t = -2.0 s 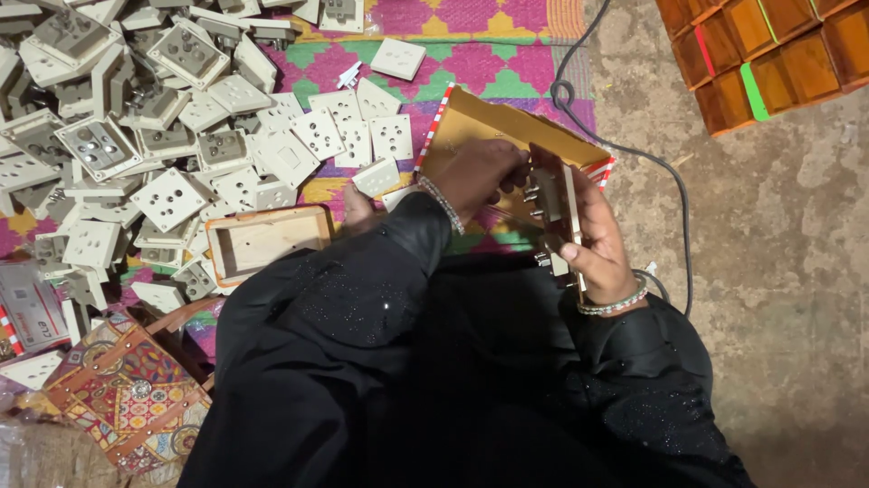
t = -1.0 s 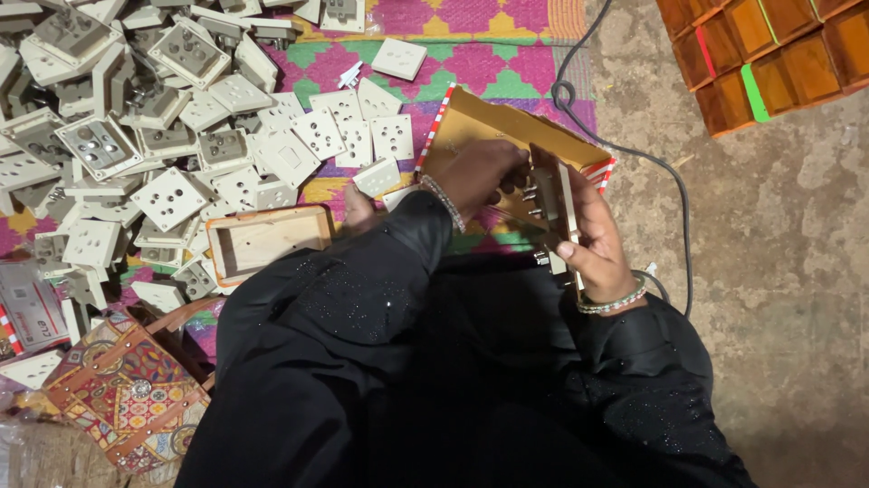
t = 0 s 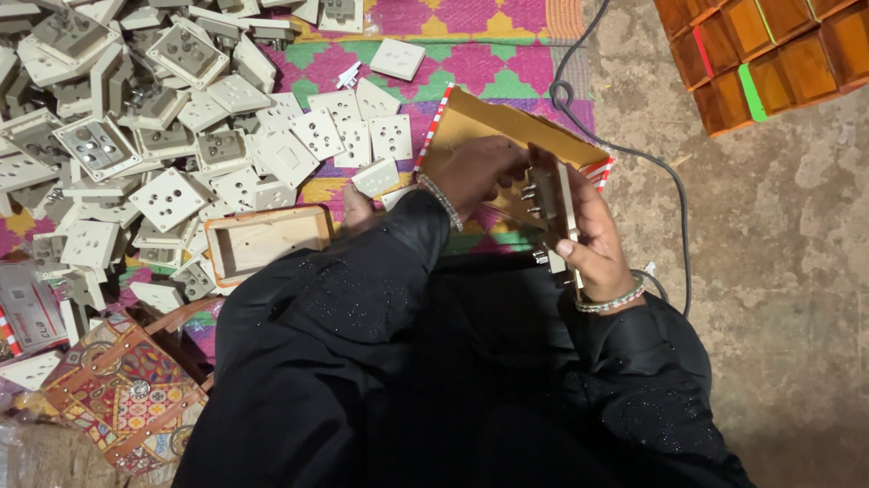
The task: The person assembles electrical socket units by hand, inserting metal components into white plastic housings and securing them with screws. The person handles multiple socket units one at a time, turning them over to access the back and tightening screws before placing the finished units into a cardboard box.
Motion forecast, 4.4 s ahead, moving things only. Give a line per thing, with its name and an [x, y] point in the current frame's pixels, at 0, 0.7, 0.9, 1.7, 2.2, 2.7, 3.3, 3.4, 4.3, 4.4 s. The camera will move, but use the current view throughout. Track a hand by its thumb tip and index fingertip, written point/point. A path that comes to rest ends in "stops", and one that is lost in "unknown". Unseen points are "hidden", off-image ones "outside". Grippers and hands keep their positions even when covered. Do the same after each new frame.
red switchboard plate with white socket and switch: [557, 217] [560, 216] [559, 217] [577, 200] [559, 190] [546, 160] [548, 150] [548, 153] [580, 157] [588, 156]
left hand: [523, 151]/[526, 166] [530, 159]/[529, 168] [526, 149]/[522, 177] [527, 174]/[515, 186] [540, 203]/[525, 201] [513, 165]/[506, 174] [513, 161]/[513, 166] [517, 165]/[517, 169] [492, 144]/[482, 146] [454, 142]/[451, 142]
right hand: [563, 245]/[563, 162] [565, 245]/[567, 163] [564, 243]/[568, 162] [604, 211]/[607, 139] [533, 217]/[584, 144] [531, 217]/[612, 134] [521, 224]/[606, 135] [519, 223]/[597, 136] [569, 200]/[573, 156] [599, 194]/[579, 164]

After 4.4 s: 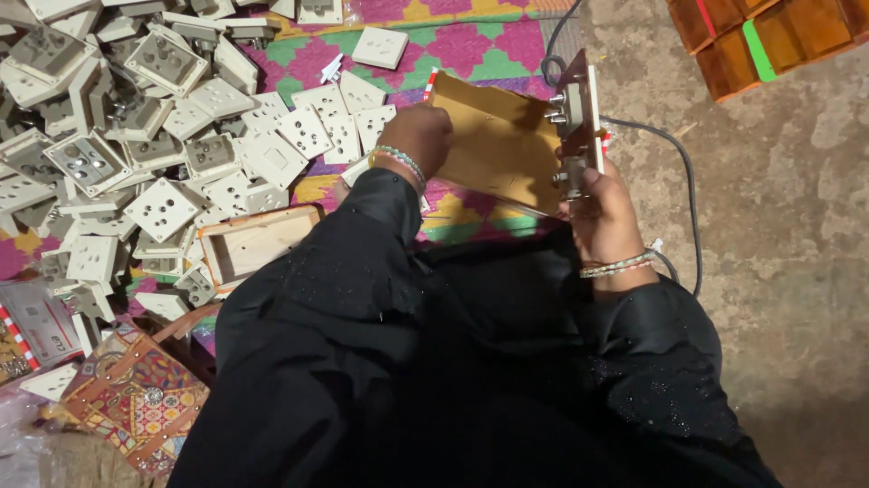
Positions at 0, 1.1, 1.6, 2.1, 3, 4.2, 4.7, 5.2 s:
red switchboard plate with white socket and switch: [580, 134] [580, 140] [562, 145] [566, 148] [572, 144] stops
left hand: [445, 133]/[443, 134] [504, 126]/[495, 123] [529, 150]/[529, 151] [531, 152]/[531, 150] [541, 155]/[532, 152] [541, 155]/[537, 144] [543, 179]/[546, 156] [545, 149]/[539, 154]
right hand: [595, 173]/[572, 144] [616, 173]/[576, 153] [600, 183]/[559, 160] [605, 182]/[560, 162] [614, 180]/[567, 154] [616, 181]/[568, 150] stops

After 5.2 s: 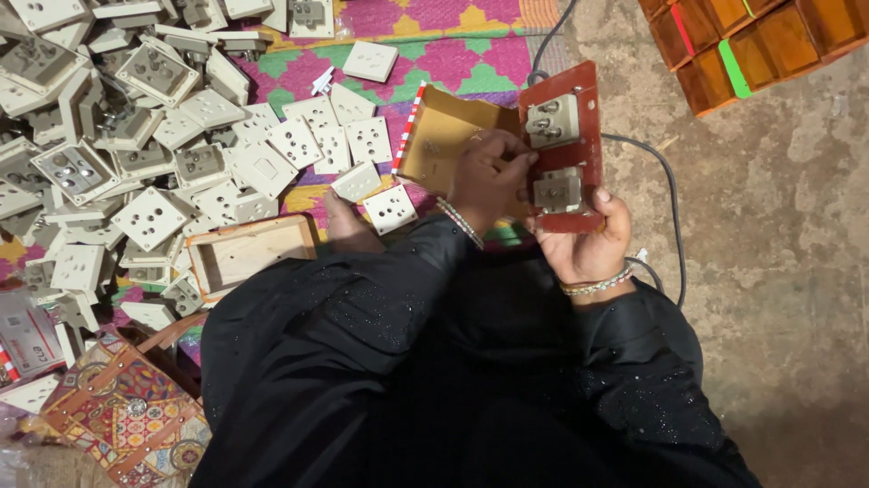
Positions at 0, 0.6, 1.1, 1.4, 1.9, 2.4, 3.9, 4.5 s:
left hand: [531, 159]/[525, 164] [534, 156]/[525, 162] [534, 156]/[526, 162] [528, 155]/[529, 154] [527, 161]/[525, 154] [536, 176]/[536, 156] [522, 154]/[520, 139] [531, 163]/[523, 147]

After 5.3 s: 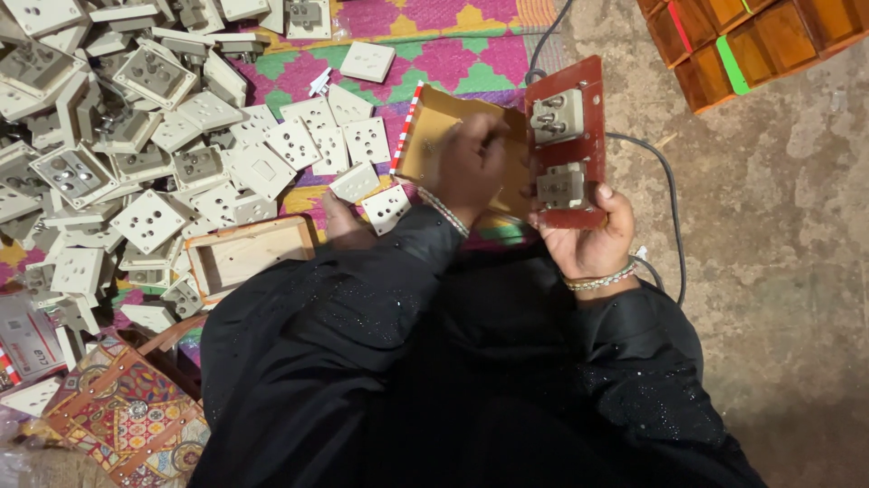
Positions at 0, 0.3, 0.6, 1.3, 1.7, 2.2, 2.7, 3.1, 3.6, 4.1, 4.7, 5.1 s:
red switchboard plate with white socket and switch: [566, 148] [568, 150] [580, 150] [569, 134] [548, 140] [513, 157] [512, 155] [511, 155] [514, 153] [520, 147] [527, 133] [561, 123]
left hand: [499, 135]/[501, 125] [446, 109]/[447, 112] [476, 160]/[474, 158] [497, 175]/[495, 174] [456, 121]/[449, 126] [493, 153]/[488, 147] [492, 163]/[492, 156] [487, 169]/[493, 156] [493, 176]/[497, 165] [477, 151]/[471, 138] [476, 141]/[480, 127] [442, 139]/[444, 143]
right hand: [608, 186]/[561, 156] [586, 188]/[566, 162] [570, 191]/[581, 138] [545, 187]/[607, 119] [525, 194]/[577, 116] [500, 216]/[522, 138] [499, 213]/[522, 138] [499, 212]/[523, 139] [499, 215]/[524, 139] [498, 209]/[513, 148] [528, 182]/[537, 131] [566, 158]/[571, 113]

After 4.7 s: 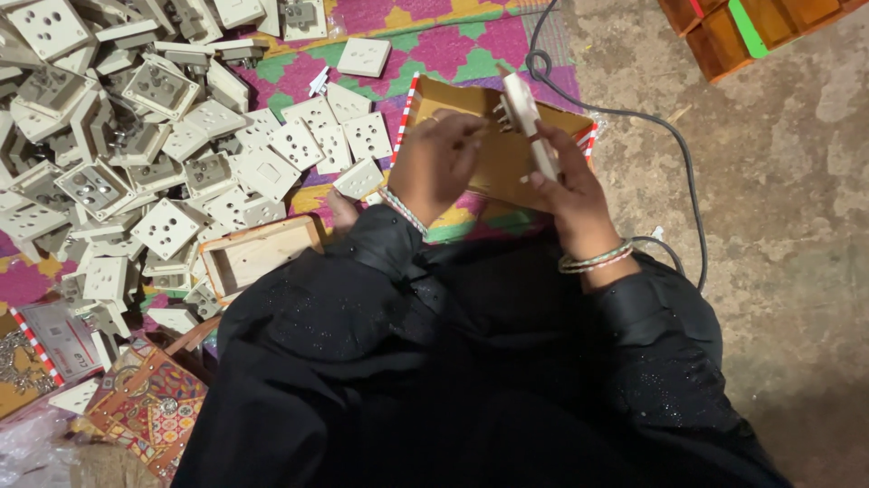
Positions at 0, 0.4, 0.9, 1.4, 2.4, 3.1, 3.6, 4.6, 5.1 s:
red switchboard plate with white socket and switch: [527, 130] [561, 117] [565, 116] [547, 132] [502, 162] stops
left hand: [474, 144]/[478, 128] [449, 142]/[452, 145] [430, 141]/[429, 142] [456, 128]/[453, 129] [498, 152]/[499, 140] [500, 153]/[501, 139] [499, 152]/[494, 136] [501, 152]/[499, 142] [503, 151]/[503, 140]
right hand: [530, 180]/[538, 126] [568, 153]/[573, 105] [589, 148]/[581, 97] [582, 149]/[562, 114] [541, 172]/[508, 133] stops

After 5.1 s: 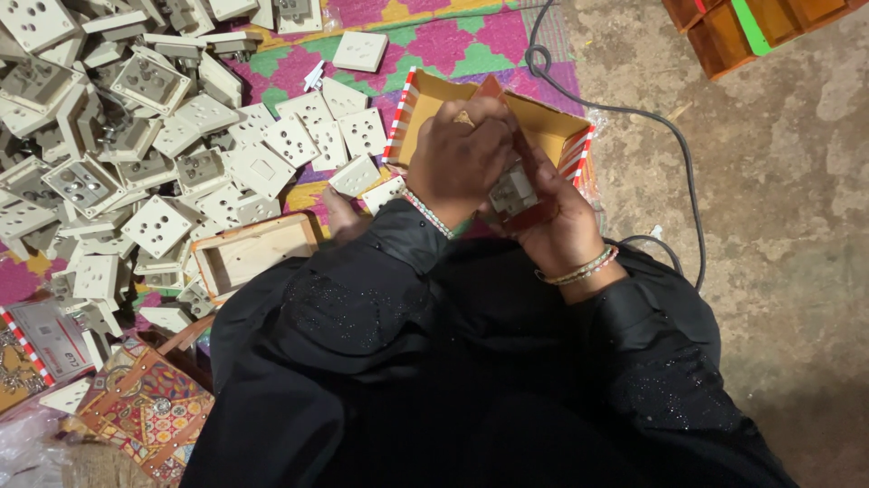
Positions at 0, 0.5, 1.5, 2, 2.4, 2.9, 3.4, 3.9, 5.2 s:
left hand: [507, 146]/[506, 135] [505, 155]/[507, 145] [505, 156]/[511, 134] [505, 155]/[510, 131] [505, 149]/[510, 137] [494, 150]/[505, 145] [502, 156]/[499, 132] [492, 151]/[497, 145] [487, 161]/[502, 141]
right hand: [545, 166]/[509, 130] [544, 167]/[506, 132] [546, 167]/[508, 131] [546, 166]/[506, 135] [546, 166]/[507, 137] [543, 167]/[507, 137] [545, 166]/[511, 137] [536, 172]/[510, 147] [511, 207]/[514, 162]

